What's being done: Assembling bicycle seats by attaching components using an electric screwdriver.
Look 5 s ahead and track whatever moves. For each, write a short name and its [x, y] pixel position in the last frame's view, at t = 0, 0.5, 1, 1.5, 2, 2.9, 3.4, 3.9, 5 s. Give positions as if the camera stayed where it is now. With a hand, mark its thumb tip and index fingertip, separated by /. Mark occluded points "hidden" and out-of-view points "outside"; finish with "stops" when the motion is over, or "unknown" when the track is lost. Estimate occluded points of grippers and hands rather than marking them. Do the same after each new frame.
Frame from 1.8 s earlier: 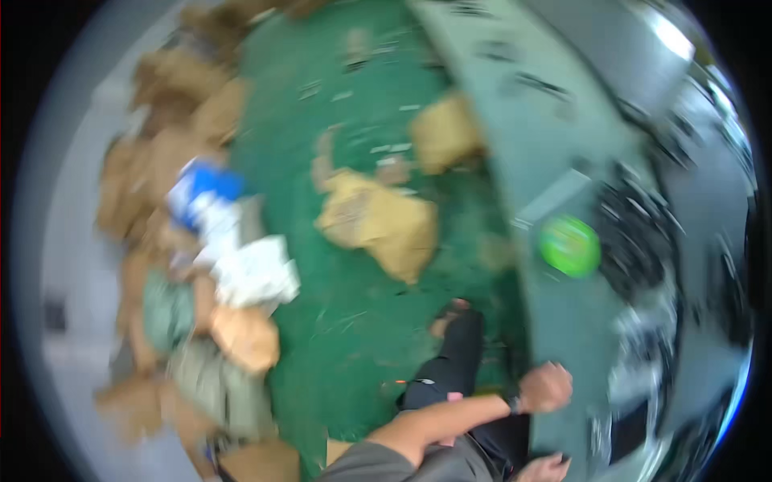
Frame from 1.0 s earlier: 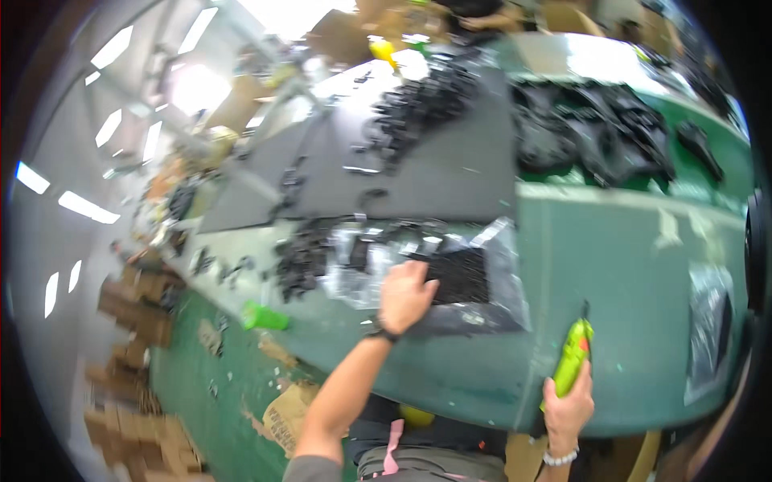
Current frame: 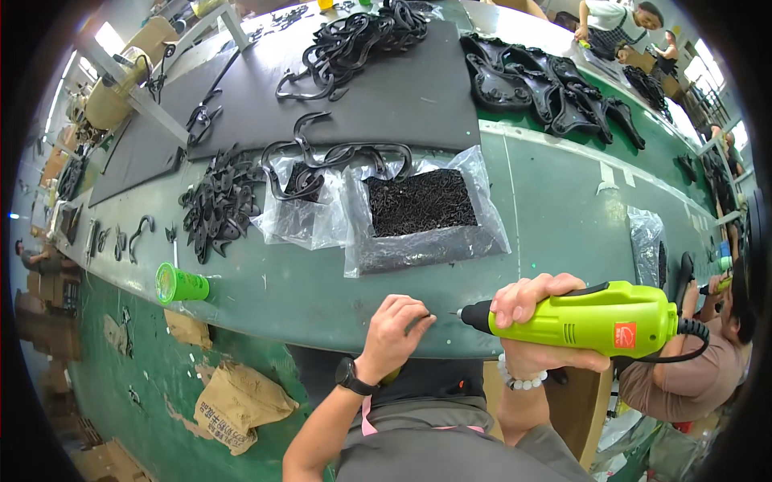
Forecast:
lime green electric screwdriver: [579, 322] [560, 289] [574, 244] [582, 254] [572, 274] [549, 311] [546, 314] [534, 309] [537, 320]
black bicycle saddle: [499, 87] [499, 87] [499, 87] [519, 114] [323, 320] [384, 328] [384, 328] [384, 328] [380, 321]
curved black plastic saddle trim: [365, 153] [365, 153] [365, 153] [365, 153] [365, 153] [365, 153] [286, 152] [265, 147] [430, 312]
left hand: [431, 319]/[425, 312] [441, 315]/[443, 309] [458, 104]/[433, 98] [479, 108]/[462, 101] [337, 359]/[304, 341] [385, 205]/[366, 190] [296, 155]/[292, 148] [246, 208]/[245, 197] [424, 389]/[440, 354]
right hand: [604, 386]/[556, 270] [585, 344]/[532, 260] [595, 248]/[570, 224] [600, 243]/[579, 227] unknown

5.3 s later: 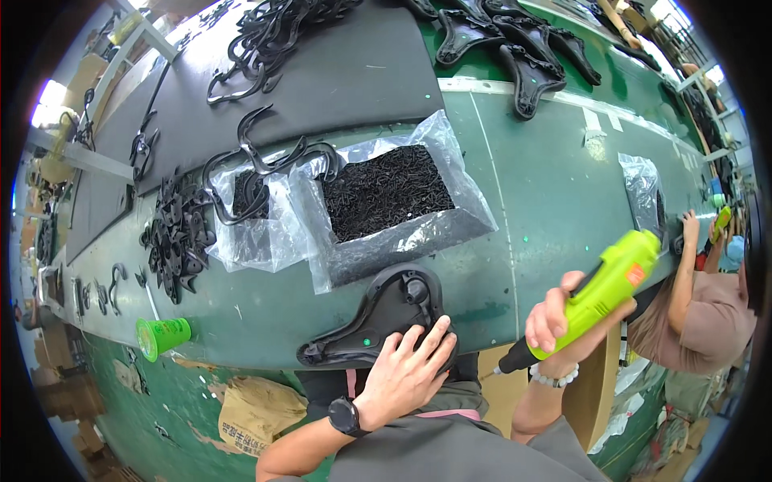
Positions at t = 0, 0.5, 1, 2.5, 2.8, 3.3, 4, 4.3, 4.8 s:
lime green electric screwdriver: [591, 299] [542, 347] [517, 360] [581, 372] [579, 367] [556, 377] [514, 370] [528, 357] [559, 316]
left hand: [442, 374]/[450, 337] [444, 370]/[448, 333] [445, 371]/[447, 332] [420, 335]/[432, 328] [414, 345]/[427, 339] [335, 199]/[327, 193] [426, 326]/[420, 317] [425, 326]/[420, 318] [393, 293]/[383, 287]
right hand: [631, 306]/[570, 279] [510, 375]/[503, 310] [459, 356]/[461, 313] [615, 412]/[587, 325] [619, 409]/[592, 324] [513, 406]/[529, 339] [480, 374]/[465, 331] [494, 381]/[488, 321] [596, 380]/[530, 253]

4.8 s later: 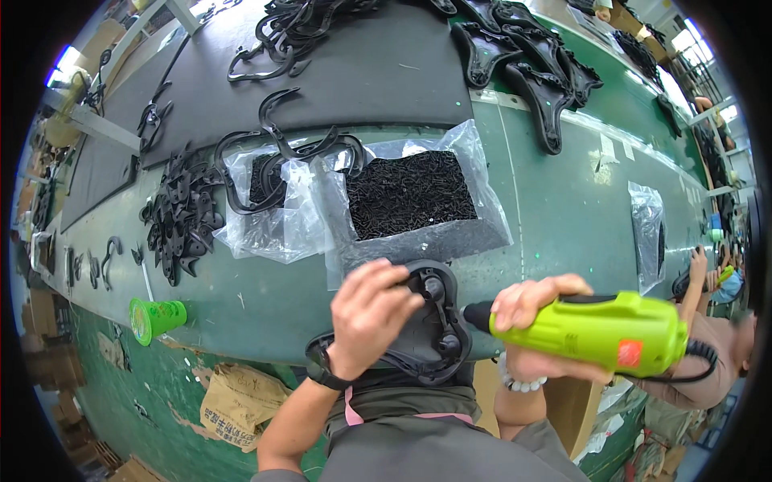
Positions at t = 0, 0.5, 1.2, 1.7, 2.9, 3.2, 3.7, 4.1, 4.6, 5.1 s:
lime green electric screwdriver: [581, 330] [570, 241] [536, 208] [589, 230] [590, 336] [576, 319] [545, 328] [497, 303] [470, 312] [612, 400]
black bicycle saddle: [410, 328] [413, 321] [412, 324] [411, 329] [404, 335] [404, 335] [401, 332] [404, 335] [400, 340] [423, 317]
curved black plastic saddle trim: [457, 313] [457, 307] [454, 310] [457, 313] [462, 333] [462, 333] [456, 334] [462, 324] [468, 311] [475, 298]
left hand: [414, 297]/[406, 290] [412, 284]/[405, 260] [409, 282]/[405, 263] [416, 284]/[403, 261] [401, 299]/[400, 282] [406, 318]/[411, 309] [392, 297]/[387, 274] [394, 297]/[396, 282] [395, 297]/[399, 284] [391, 246]/[374, 232]
right hand: [607, 390]/[562, 271] [614, 292]/[547, 196] [585, 258]/[481, 186] [641, 275]/[542, 182] [627, 401]/[596, 281] [627, 379]/[584, 265] [568, 407]/[498, 265] [510, 366]/[435, 252] [423, 328]/[395, 264] [590, 402]/[541, 396]

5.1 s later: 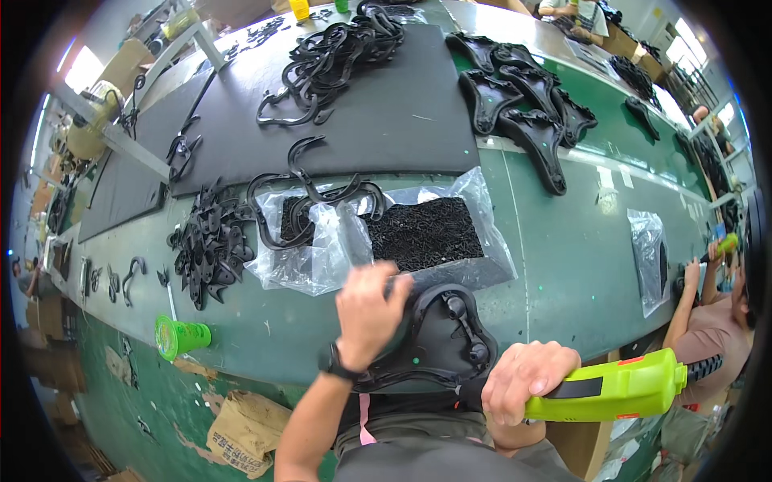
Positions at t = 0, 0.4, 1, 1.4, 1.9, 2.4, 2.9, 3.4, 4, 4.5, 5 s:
lime green electric screwdriver: [597, 389] [610, 377] [601, 381] [606, 390] [591, 383] [583, 392] [609, 384] [599, 354] [594, 388] [593, 395] [574, 416]
curved black plastic saddle trim: [480, 323] [480, 323] [480, 323] [482, 321] [480, 319] [484, 319] [487, 316] [500, 321] [500, 321] [500, 321] [487, 323]
left hand: [407, 281]/[392, 269] [388, 236]/[381, 237] [465, 350]/[471, 344] [473, 402]/[467, 377] [473, 378]/[462, 380] [473, 378]/[463, 380] [481, 383]/[465, 377] [389, 236]/[382, 235] [455, 364]/[456, 364] [454, 368]/[464, 376] [470, 390]/[468, 359]
right hand: [577, 393]/[534, 389] [612, 403]/[564, 363] [586, 402]/[588, 351] [608, 441]/[596, 356] [606, 424]/[592, 353] [591, 435]/[579, 362] [631, 414]/[605, 358] [631, 375]/[600, 313] [621, 431]/[607, 359] [622, 435]/[606, 367] [552, 424]/[556, 390]

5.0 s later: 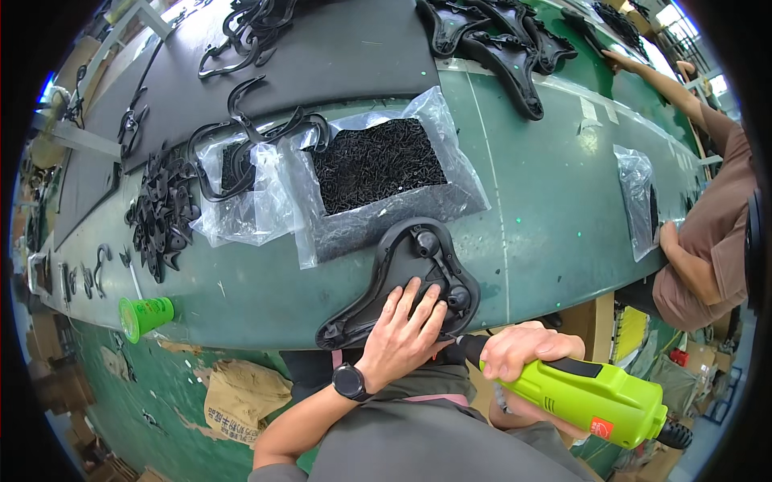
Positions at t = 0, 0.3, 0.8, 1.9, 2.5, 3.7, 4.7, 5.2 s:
lime green electric screwdriver: [569, 388] [550, 379] [523, 407] [541, 261] [553, 269] [528, 335] [553, 280] [558, 276]
black bicycle saddle: [404, 289] [404, 290] [402, 289] [654, 363] hidden hidden hidden hidden
black bicycle saddle: [507, 65] [507, 65] [507, 65] [507, 65] [507, 65] [507, 65] [507, 65] [539, 117]
curved black plastic saddle trim: [458, 261] [457, 260] [455, 259] [698, 366] hidden hidden hidden hidden
left hand: [447, 340]/[441, 304] [442, 339]/[439, 305] [432, 331]/[435, 303] [574, 393]/[614, 360] [398, 170]/[386, 147] [439, 302]/[463, 277] [541, 140]/[531, 105] [524, 181]/[523, 158]
right hand: [540, 395]/[546, 352] [520, 393]/[510, 344] [472, 392]/[464, 353] [564, 263]/[527, 254] [577, 270]/[547, 248] [490, 341]/[507, 278] [576, 284]/[551, 268] [582, 280]/[553, 262]

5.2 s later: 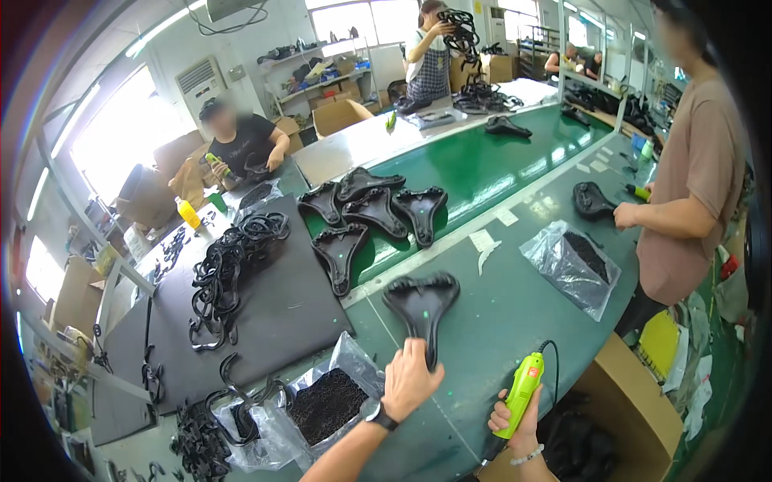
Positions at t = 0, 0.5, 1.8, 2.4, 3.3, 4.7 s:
lime green electric screwdriver: [517, 400] [539, 403] [508, 403] [493, 424] [453, 469] [462, 460]
black bicycle saddle: [422, 307] [407, 458] [376, 475] [385, 474] [380, 472] outside
curved black plastic saddle trim: [232, 383] [232, 383] [321, 423] [414, 452] [410, 449] [389, 471]
left hand: [437, 362]/[425, 348] outside/[376, 481] outside outside outside/[436, 473] [328, 409]/[323, 409]
right hand: [545, 385]/[505, 395] [565, 386]/[529, 390] [535, 383]/[496, 393] unknown

